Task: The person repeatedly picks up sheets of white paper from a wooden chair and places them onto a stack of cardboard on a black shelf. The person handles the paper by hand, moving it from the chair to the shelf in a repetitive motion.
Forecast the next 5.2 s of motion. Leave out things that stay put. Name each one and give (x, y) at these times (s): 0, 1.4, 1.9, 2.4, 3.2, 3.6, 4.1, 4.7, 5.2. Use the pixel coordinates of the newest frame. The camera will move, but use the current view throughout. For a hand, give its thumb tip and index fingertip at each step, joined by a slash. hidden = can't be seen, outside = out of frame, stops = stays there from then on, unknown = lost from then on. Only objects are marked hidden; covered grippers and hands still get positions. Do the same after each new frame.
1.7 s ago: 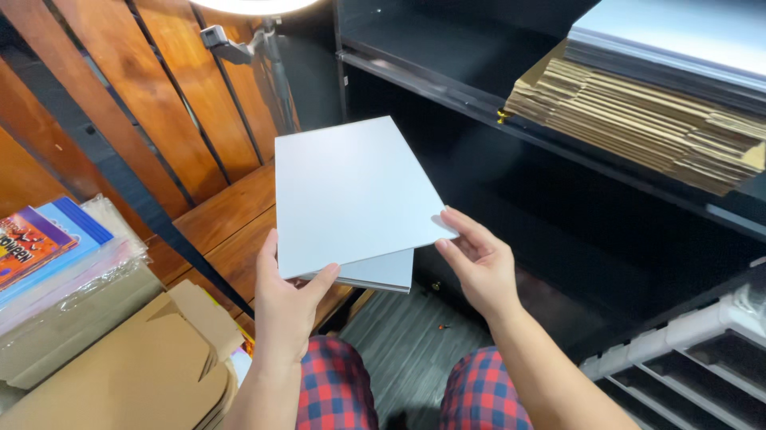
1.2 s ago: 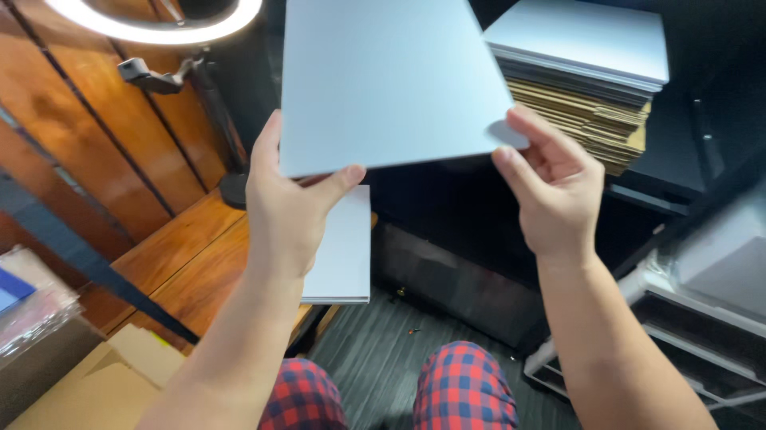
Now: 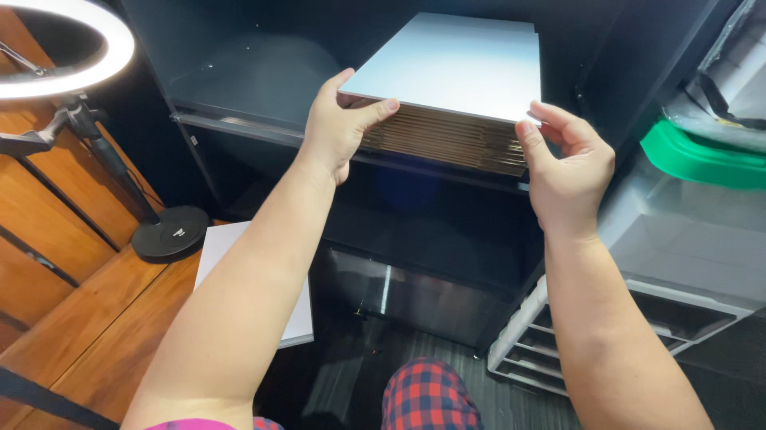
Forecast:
white paper sheet: (452, 66) (463, 47) (458, 55) stops
white paper sheet: (294, 305) (294, 305) (294, 305) (294, 305) (294, 305) (294, 305) (221, 294) stops
left hand: (396, 104)/(353, 72) (382, 64)/(376, 52) (351, 88)/(344, 72) (247, 273)/(242, 268) (204, 348)/(180, 341) (206, 348)/(177, 344) (205, 351)/(177, 346) (201, 360)/(184, 359) (200, 363)/(188, 359)
right hand: (522, 121)/(534, 106) (530, 84)/(532, 77) (539, 101)/(541, 91) (370, 264)/(369, 257) (311, 338)/(312, 317) (311, 338)/(313, 315) (310, 339)/(312, 316) (317, 331)/(318, 322) (317, 331)/(321, 319)

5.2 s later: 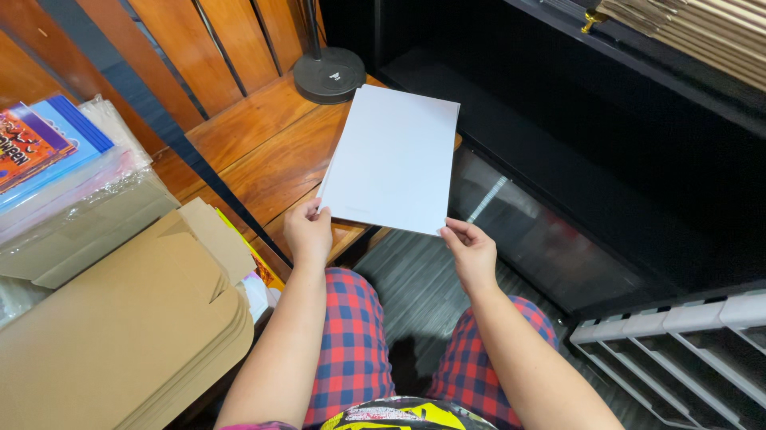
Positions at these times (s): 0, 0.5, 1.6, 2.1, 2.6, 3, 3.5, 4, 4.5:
white paper sheet: (393, 158) (391, 159) (387, 169) (388, 169) (388, 164) (381, 144) outside outside outside
left hand: (327, 209)/(319, 201) (326, 210)/(318, 203) (340, 221)/(320, 203) (337, 221)/(321, 203) (358, 214)/(318, 184) (345, 232)/(287, 189) (434, 135)/(345, 47) outside outside
right hand: (441, 229)/(447, 219) (439, 230)/(446, 219) (447, 231)/(454, 212) (446, 231)/(455, 211) (453, 216)/(461, 195) (477, 204)/(483, 173) (713, 119)/(741, 60) outside outside

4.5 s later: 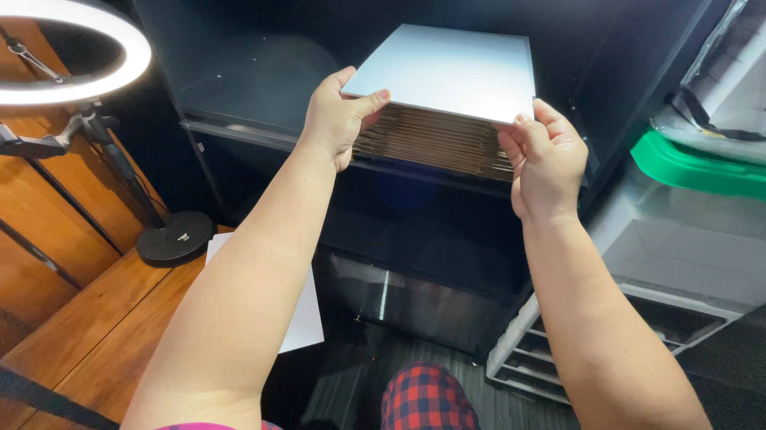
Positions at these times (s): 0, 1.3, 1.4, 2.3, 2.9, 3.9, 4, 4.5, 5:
white paper sheet: (452, 69) (478, 59) (479, 58) (471, 89) stops
white paper sheet: (299, 308) (299, 308) (299, 308) (299, 308) (299, 308) (237, 292) (236, 292) (234, 294) (229, 303)
left hand: (389, 94)/(356, 70) (378, 74)/(377, 63) (379, 74)/(377, 63) (373, 76)/(368, 61) (240, 285)/(236, 278) (198, 362)/(180, 359) (199, 363)/(182, 359) (198, 366)/(184, 358) (196, 379)/(183, 373)
right hand: (518, 118)/(519, 97) (539, 94)/(535, 88) (539, 93)/(534, 89) (540, 96)/(540, 88) (390, 247)/(389, 239) (326, 329)/(326, 308) (323, 332)/(323, 311) (318, 338)/(319, 317) (318, 341)/(319, 321)

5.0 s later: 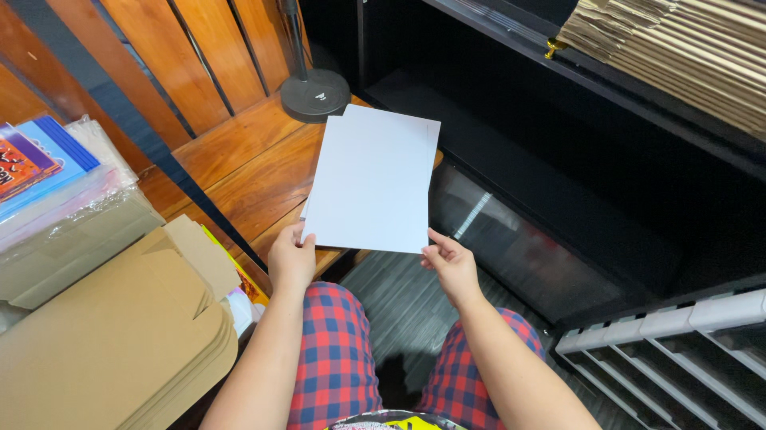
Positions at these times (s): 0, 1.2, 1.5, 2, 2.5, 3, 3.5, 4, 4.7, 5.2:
white paper sheet: (371, 182) (363, 186) (364, 185) (364, 178) (355, 140) outside outside outside outside outside
left hand: (313, 235)/(304, 225) (315, 244)/(303, 232) (325, 244)/(301, 223) (337, 235)/(302, 207) (329, 222)/(279, 186) (433, 80)/(371, 9) outside outside outside outside
right hand: (424, 248)/(429, 230) (427, 244)/(431, 228) (429, 237)/(432, 223) (424, 226)/(431, 208) (446, 200)/(455, 184) (650, 81)/(686, 69) outside outside outside outside

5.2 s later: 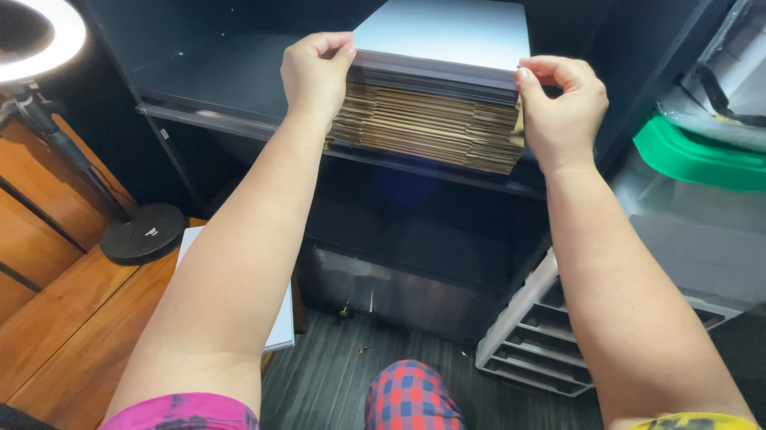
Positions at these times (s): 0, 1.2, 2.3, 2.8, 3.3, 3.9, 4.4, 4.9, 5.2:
white paper sheet: (448, 31) (428, 41) stops
white paper sheet: (279, 320) (279, 320) (279, 320) (279, 320) (136, 323) (149, 327) (135, 337) (131, 338) (113, 340)
left hand: (352, 47)/(354, 37) (250, 216)/(245, 207) (182, 355)/(154, 346) (184, 355)/(154, 351) (183, 360)/(157, 355) (175, 382)/(168, 374) (168, 400)/(161, 395) (184, 387)/(157, 378) (202, 376)/(151, 363)
right hand: (523, 72)/(522, 64) (392, 215)/(396, 207) (282, 340)/(286, 315) (284, 340)/(283, 322) (287, 342)/(284, 333) (299, 335)/(303, 318) (299, 335)/(301, 320) (294, 338)/(298, 312) (292, 328)/(300, 297)

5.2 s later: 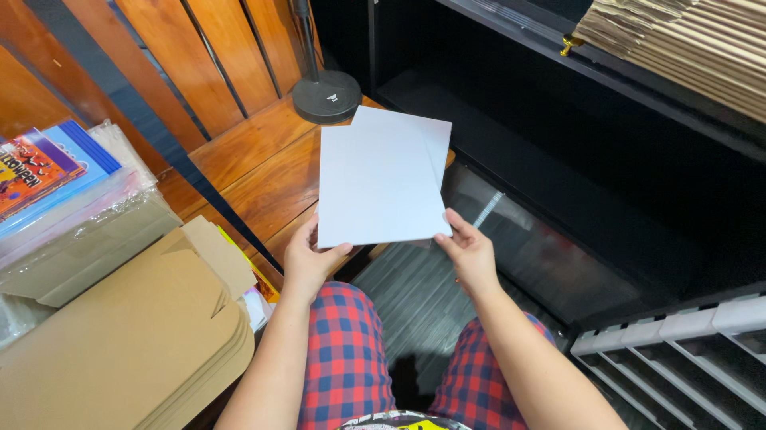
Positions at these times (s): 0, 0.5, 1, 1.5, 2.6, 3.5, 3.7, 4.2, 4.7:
white paper sheet: (378, 184) (386, 161) (402, 92) outside outside outside outside outside outside
left hand: (358, 244)/(320, 215) (360, 195)/(312, 176) (363, 179)/(285, 133) (578, 20)/outside outside outside outside outside (489, 93)/(487, 80)
right hand: (435, 237)/(450, 212) (459, 187)/(470, 171) (532, 150)/(551, 125) outside outside outside outside outside (688, 167)/(702, 158)

